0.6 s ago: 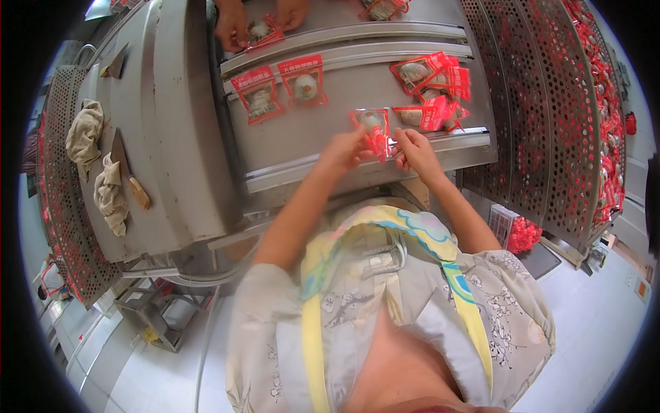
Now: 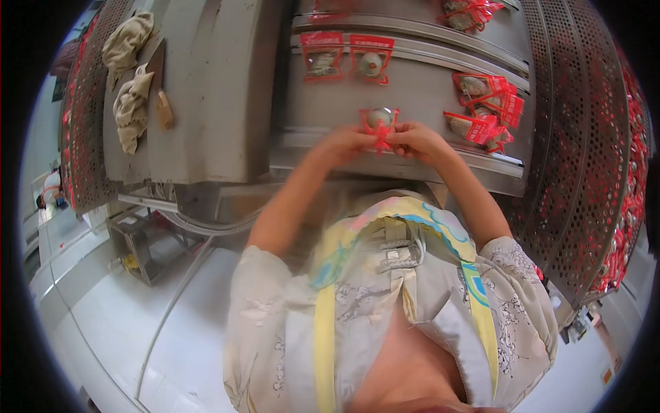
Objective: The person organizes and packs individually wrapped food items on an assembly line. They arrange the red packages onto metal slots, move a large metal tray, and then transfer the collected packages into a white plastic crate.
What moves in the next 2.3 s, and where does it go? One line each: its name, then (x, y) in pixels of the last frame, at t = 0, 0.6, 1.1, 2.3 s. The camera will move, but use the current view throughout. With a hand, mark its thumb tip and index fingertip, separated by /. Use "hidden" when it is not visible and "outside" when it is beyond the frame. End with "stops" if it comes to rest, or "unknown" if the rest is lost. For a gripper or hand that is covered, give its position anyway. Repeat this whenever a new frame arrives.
red and clear food packet: (379, 127) (326, 103) (318, 112) (320, 117)
red and clear food packet: (469, 127) (469, 127) (469, 127) (419, 137)
left hand: (375, 138)/(373, 138) (309, 121)/(303, 110) (296, 125)/(287, 112) (408, 130)/(409, 139)
right hand: (383, 136)/(387, 142) (339, 122)/(349, 119) (335, 125)/(341, 121) (439, 140)/(436, 152)

